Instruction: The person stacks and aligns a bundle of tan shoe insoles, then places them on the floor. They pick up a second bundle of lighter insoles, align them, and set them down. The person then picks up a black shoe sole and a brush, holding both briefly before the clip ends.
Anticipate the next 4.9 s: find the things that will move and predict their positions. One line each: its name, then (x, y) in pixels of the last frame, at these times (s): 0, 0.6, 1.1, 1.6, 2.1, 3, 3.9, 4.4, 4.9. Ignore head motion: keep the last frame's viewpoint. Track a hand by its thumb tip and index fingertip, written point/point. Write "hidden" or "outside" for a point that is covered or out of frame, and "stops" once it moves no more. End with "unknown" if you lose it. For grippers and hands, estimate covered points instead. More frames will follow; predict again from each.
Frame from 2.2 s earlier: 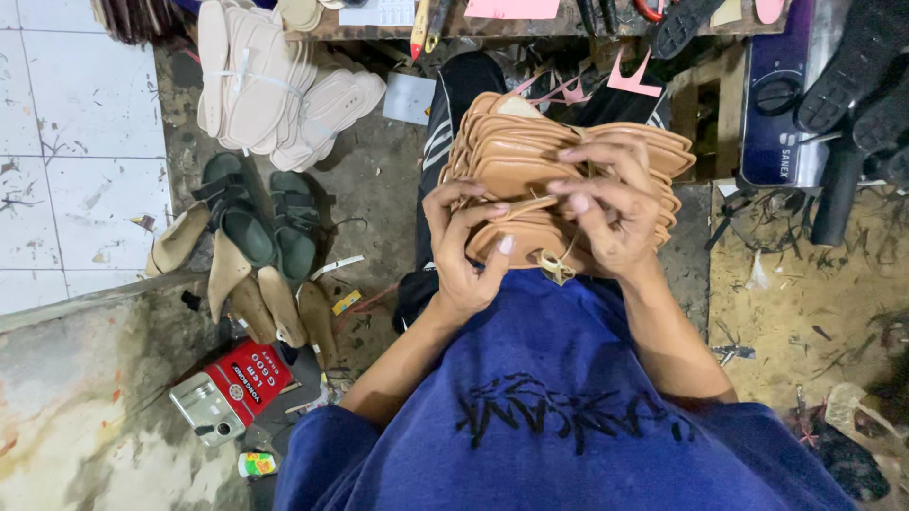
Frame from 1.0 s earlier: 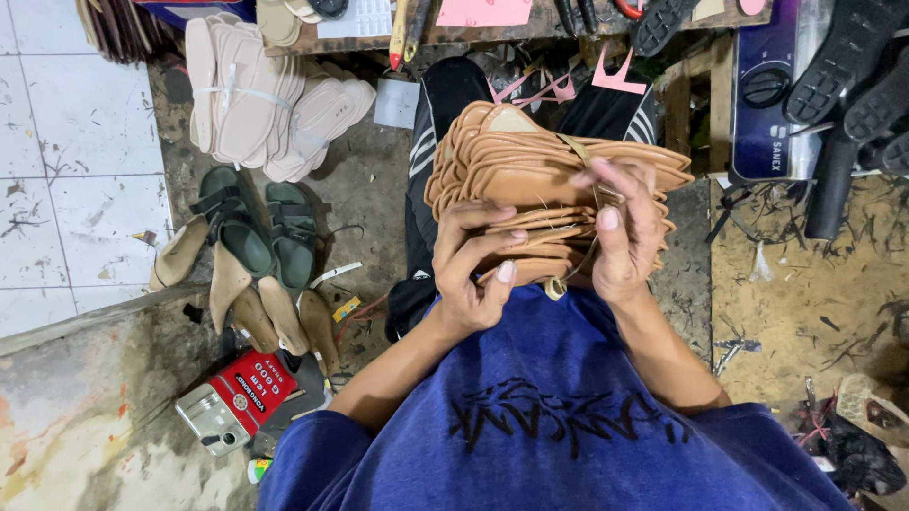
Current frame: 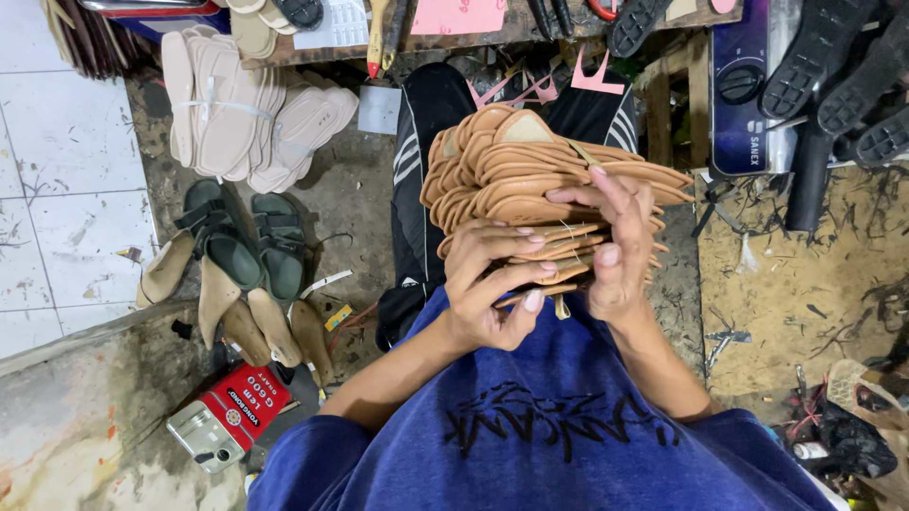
tied bundle of tan insoles: (547, 202) (552, 201) (552, 198) (559, 196) (563, 218) (558, 215) (565, 222) (569, 224) (529, 214)
left hand: (542, 287)/(548, 267) (553, 291)/(564, 267) (570, 295)/(577, 263) (576, 282)/(551, 212) (584, 316)/(582, 252) (581, 308)/(575, 248) (591, 323)/(590, 264) (575, 323)/(571, 272) (439, 270)/(454, 194)
right hand: (601, 250)/(591, 167) (632, 252)/(622, 161) (668, 238)/(633, 175) (664, 243)/(647, 175) (679, 280)/(695, 169) (658, 286)/(648, 153) (648, 291)/(655, 157) (627, 295)/(670, 170) (452, 274)/(491, 162)

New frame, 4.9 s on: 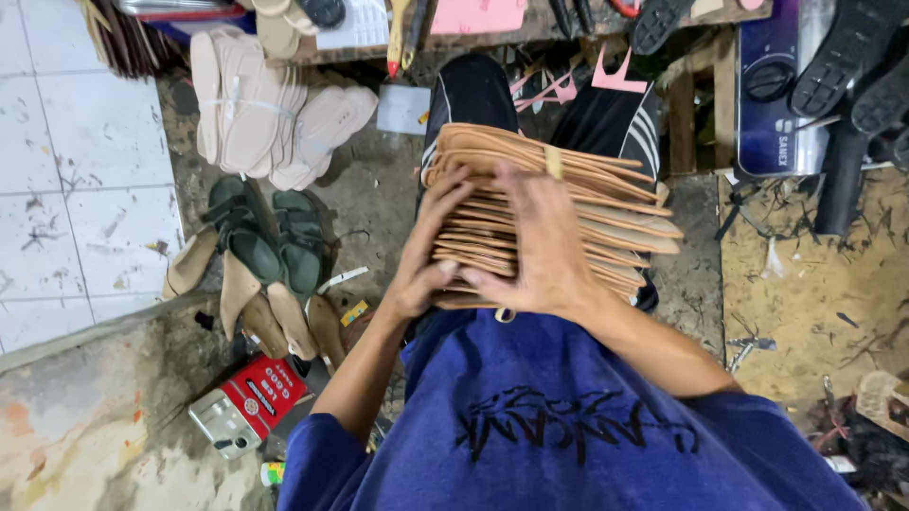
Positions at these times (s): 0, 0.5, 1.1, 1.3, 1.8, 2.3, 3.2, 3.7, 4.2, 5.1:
tied bundle of tan insoles: (543, 213) (520, 215) (529, 208) (521, 210) (520, 215) (524, 217) (542, 218) (542, 173) (540, 173) (550, 174)
left hand: (452, 267)/(469, 192) (414, 280)/(435, 215) (435, 207)/(439, 173) (434, 205)/(448, 190) (437, 218)/(442, 200) (446, 233)/(433, 207) (453, 186)/(453, 154) (472, 200)/(468, 139) (474, 201)/(464, 143) (439, 203)/(449, 146)
right hand: (465, 271)/(505, 161) (443, 286)/(437, 171) (447, 268)/(498, 183) (453, 291)/(498, 198) (473, 258)/(494, 173) (459, 254)/(478, 162) (462, 292)/(500, 251) (504, 226)/(560, 153) (628, 129)/(643, 70) (624, 127)/(648, 73)

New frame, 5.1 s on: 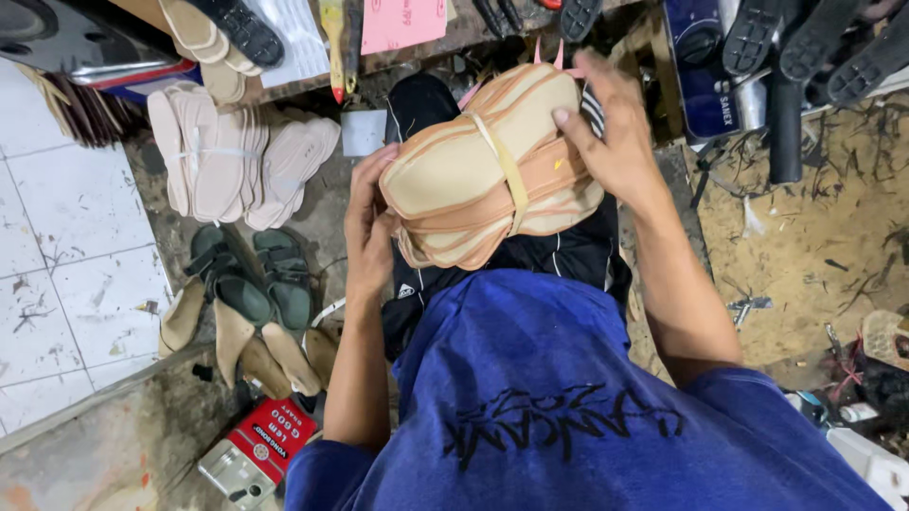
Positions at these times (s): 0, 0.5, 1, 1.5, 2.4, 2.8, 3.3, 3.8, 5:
tied bundle of tan insoles: (494, 168) (496, 178) (485, 189) (486, 182) (475, 183) (474, 178) (469, 181) (470, 180) (481, 174)
left hand: (394, 214)/(394, 157) (372, 184)/(390, 137) (412, 207)/(400, 156) (429, 207)/(393, 153) (437, 196)/(419, 158) (441, 191)/(413, 146) (446, 181)/(401, 132) (470, 200)/(403, 129) (486, 192)/(406, 133)
right hand: (555, 111)/(566, 57) (581, 153)/(600, 115) (516, 191)/(519, 130) (519, 133)/(508, 120) (487, 146)/(490, 106) (500, 155)/(511, 103) (509, 162)/(514, 103) (496, 149)/(508, 93) (549, 140)/(560, 103)

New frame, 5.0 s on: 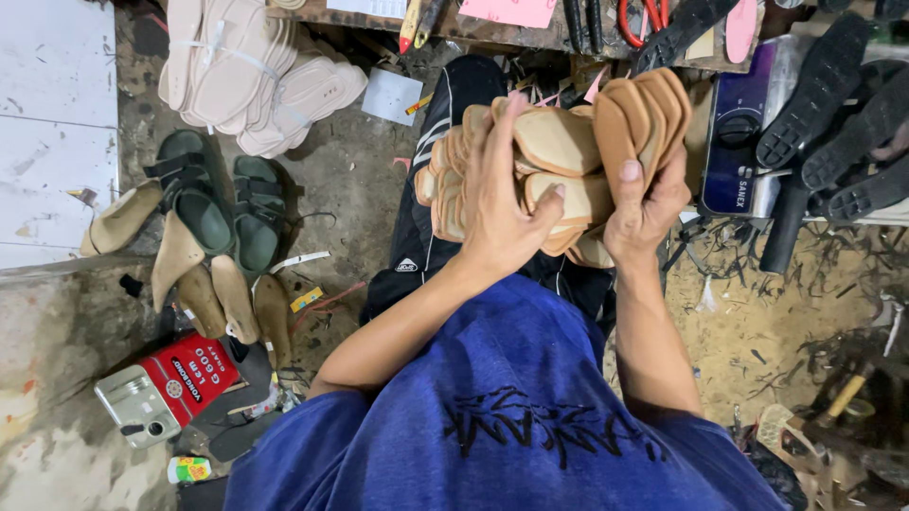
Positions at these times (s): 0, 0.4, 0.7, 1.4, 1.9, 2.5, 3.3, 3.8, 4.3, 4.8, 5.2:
tied bundle of tan insoles: (554, 170) (568, 175) (557, 223) (563, 195) (567, 194) (559, 194) (553, 187) (545, 188) (589, 133) (568, 159) (568, 156)
left hand: (553, 189)/(508, 102) (459, 133)/(443, 85) (477, 158)/(510, 175) (546, 78)/(543, 89) (530, 160)/(522, 115) (519, 148)/(519, 111) (434, 125)/(431, 90) (424, 125)/(420, 100) (420, 117)/(436, 30) (468, 115)/(468, 69) (475, 138)/(479, 139)
right hand: (631, 160)/(645, 130) (644, 185)/(672, 137) (622, 288)/(658, 236) (601, 286)/(627, 270) (730, 233)/(873, 182) (602, 143)/(687, 64) (505, 153)/(532, 61) (644, 112)/(656, 61) (767, 195)/(717, 133) (697, 188)/(708, 143) (580, 230)/(630, 157)

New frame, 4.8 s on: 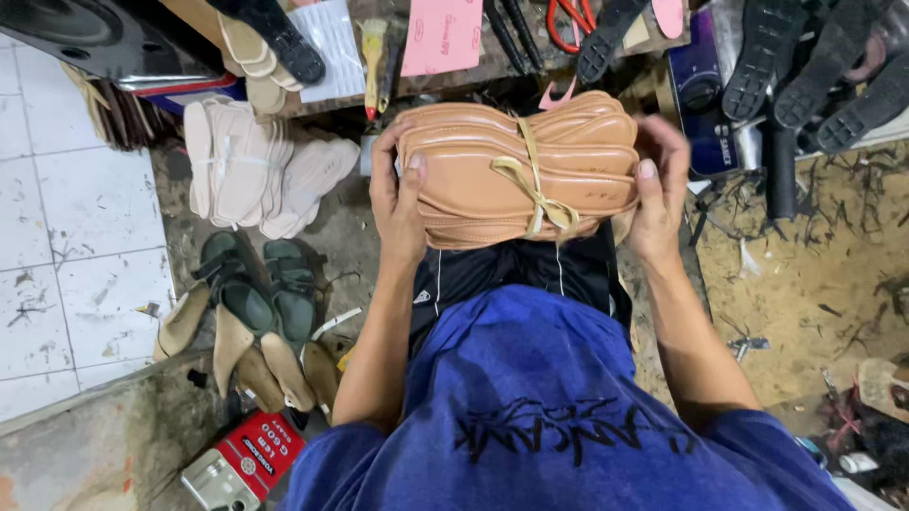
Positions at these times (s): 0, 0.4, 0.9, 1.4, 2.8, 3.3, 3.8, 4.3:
tied bundle of tan insoles: (517, 170) (513, 168) (514, 168) (511, 173) (518, 223) (531, 234) (528, 196) (532, 190)
left hand: (417, 158)/(409, 121) (424, 176)/(431, 176) (443, 169)/(432, 161) (441, 194)/(444, 188) (443, 200)/(425, 157) (405, 205)/(406, 160) (446, 142)/(427, 93) (449, 139)/(433, 88)
right hand: (639, 163)/(645, 120) (549, 229)/(569, 154) (548, 234)/(571, 150) (538, 239)/(560, 140) (564, 254)/(582, 197) (688, 181)/(631, 155) (635, 131)/(645, 88) (727, 97)/(715, 35)

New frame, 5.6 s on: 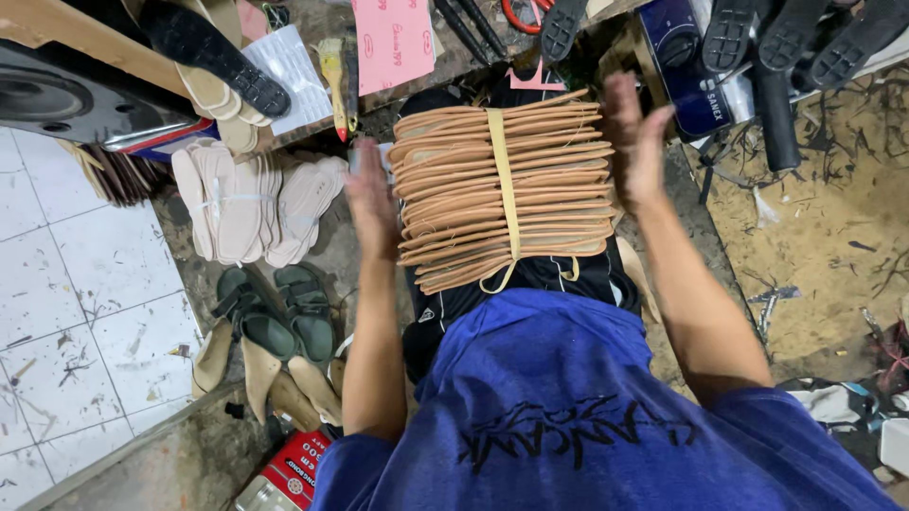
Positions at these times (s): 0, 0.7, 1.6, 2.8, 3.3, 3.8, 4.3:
tied bundle of tan insoles: (506, 190) (498, 194) (499, 190) (500, 176) (511, 244) (498, 230) (514, 242)
left hand: (345, 175)/(364, 138) (360, 182)/(349, 120) (328, 200)/(326, 152) (368, 186)/(371, 142) (387, 217)/(416, 203) (366, 218)/(378, 172) (341, 223)/(363, 155)
right hand: (675, 112)/(628, 75) (635, 109)/(630, 35) (691, 117)/(664, 62) (661, 115)/(603, 88) (617, 166)/(572, 147) (625, 163)/(567, 123) (747, 136)/(695, 71)

